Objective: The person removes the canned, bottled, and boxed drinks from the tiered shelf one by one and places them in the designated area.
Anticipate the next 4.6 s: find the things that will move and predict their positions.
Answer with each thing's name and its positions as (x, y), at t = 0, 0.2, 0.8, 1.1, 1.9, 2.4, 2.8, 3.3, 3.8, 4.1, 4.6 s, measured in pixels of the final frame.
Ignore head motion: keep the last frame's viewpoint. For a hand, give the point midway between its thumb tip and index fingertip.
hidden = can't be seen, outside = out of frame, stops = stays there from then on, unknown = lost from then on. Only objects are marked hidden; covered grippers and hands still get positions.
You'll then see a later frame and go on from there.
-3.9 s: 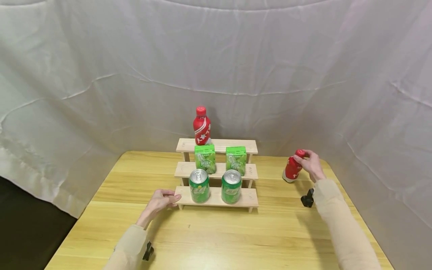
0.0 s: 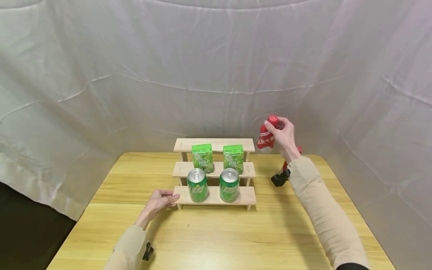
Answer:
red drink bottle: (267, 135) (268, 144) (267, 161) stops
right hand: (270, 121) (271, 130) (270, 148) (271, 150) (273, 150) (274, 147) (268, 143) (245, 143) (240, 145) stops

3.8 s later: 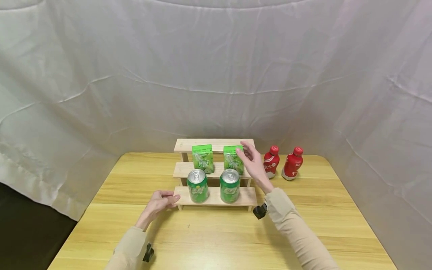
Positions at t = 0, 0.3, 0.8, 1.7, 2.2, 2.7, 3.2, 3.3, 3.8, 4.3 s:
green juice box: (234, 159) (234, 159) (235, 160) (268, 164) (290, 174) (298, 181) (300, 183) stops
right hand: (240, 146) (238, 148) (240, 149) (277, 155) (301, 165) (306, 171) (308, 171) (308, 171) (311, 175) (312, 172)

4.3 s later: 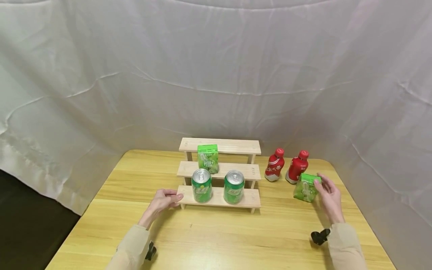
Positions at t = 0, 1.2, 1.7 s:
right hand: (317, 176) (279, 132) (236, 135)

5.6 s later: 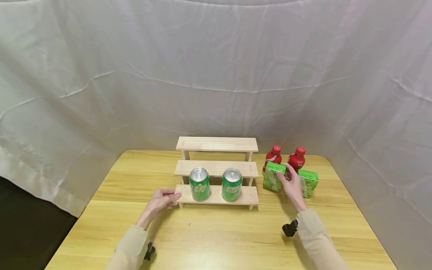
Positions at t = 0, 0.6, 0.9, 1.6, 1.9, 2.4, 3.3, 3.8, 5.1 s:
green soda can: (232, 184) (232, 184) (232, 184) (232, 184) (232, 184) (232, 184) (232, 185) (232, 185) (290, 188)
right hand: (280, 167) (282, 170) (282, 170) (273, 165) (260, 167) (242, 175) (232, 180) (233, 180) (294, 185)

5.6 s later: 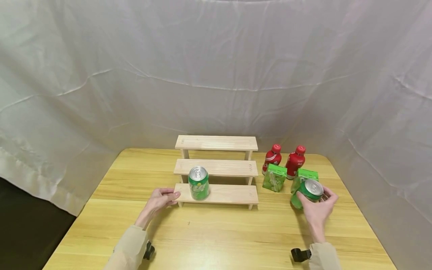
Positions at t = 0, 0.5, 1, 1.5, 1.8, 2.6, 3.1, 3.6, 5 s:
green soda can: (199, 183) (199, 183) (199, 183) (199, 183) (199, 183) (199, 183) (199, 183) (199, 183) (230, 184)
right hand: (312, 189) (315, 192) (314, 192) (314, 186) (309, 177) (245, 168) (213, 173) (198, 176) (230, 177)

